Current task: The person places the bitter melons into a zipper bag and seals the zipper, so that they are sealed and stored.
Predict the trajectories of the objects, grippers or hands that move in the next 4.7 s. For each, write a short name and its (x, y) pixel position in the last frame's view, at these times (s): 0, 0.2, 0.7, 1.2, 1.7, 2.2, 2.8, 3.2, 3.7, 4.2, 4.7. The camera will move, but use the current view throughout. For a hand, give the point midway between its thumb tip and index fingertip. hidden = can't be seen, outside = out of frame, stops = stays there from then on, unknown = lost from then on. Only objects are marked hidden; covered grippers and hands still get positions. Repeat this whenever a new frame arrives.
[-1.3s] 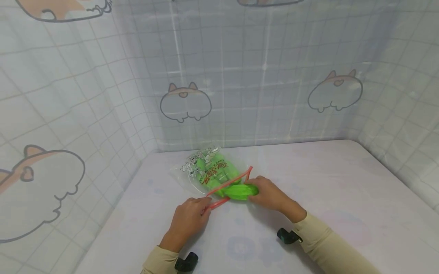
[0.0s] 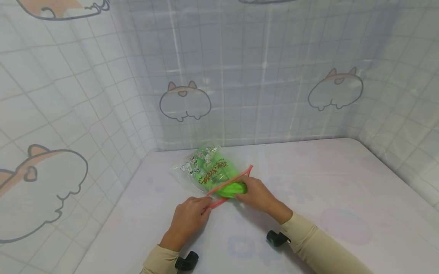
green bitter melon: (230, 190) (230, 190) (228, 189) (224, 189) (223, 189) (223, 190) (220, 188) (217, 187) (215, 186) stops
right hand: (226, 191) (227, 190) (225, 191) (220, 193) (226, 194) (229, 200) (222, 202) (217, 203) (213, 204) (208, 203) (208, 203)

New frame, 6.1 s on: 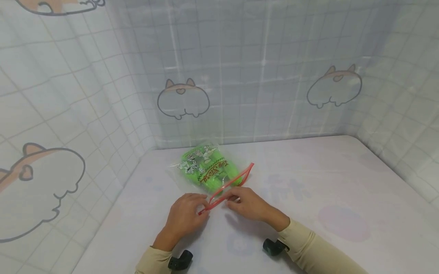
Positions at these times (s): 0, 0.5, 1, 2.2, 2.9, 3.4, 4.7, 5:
right hand: (216, 203) (208, 203) (202, 200) (202, 207) (198, 209) (199, 208) (196, 207) (195, 205)

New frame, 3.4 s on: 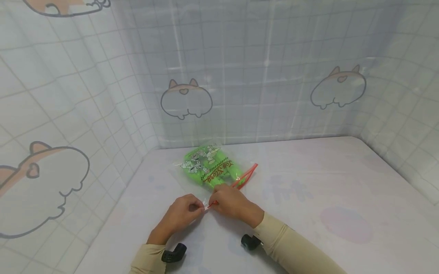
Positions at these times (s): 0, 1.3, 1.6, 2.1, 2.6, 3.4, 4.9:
left hand: (193, 212) (193, 208) (193, 206) (192, 204) (190, 202) (192, 201) (192, 199)
right hand: (201, 208) (198, 206) (197, 204) (196, 202) (202, 197) (203, 198) (205, 193)

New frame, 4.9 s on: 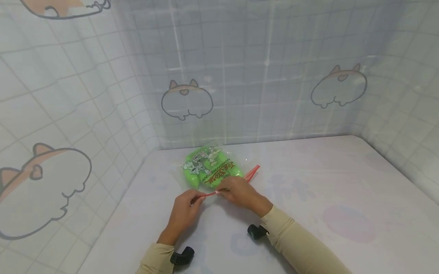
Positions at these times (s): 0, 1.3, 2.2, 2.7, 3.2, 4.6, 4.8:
left hand: (195, 200) (193, 199) (191, 198) (191, 198) (188, 198) stops
right hand: (207, 195) (219, 185) (226, 180) (229, 178) (233, 175) (242, 171) (243, 171)

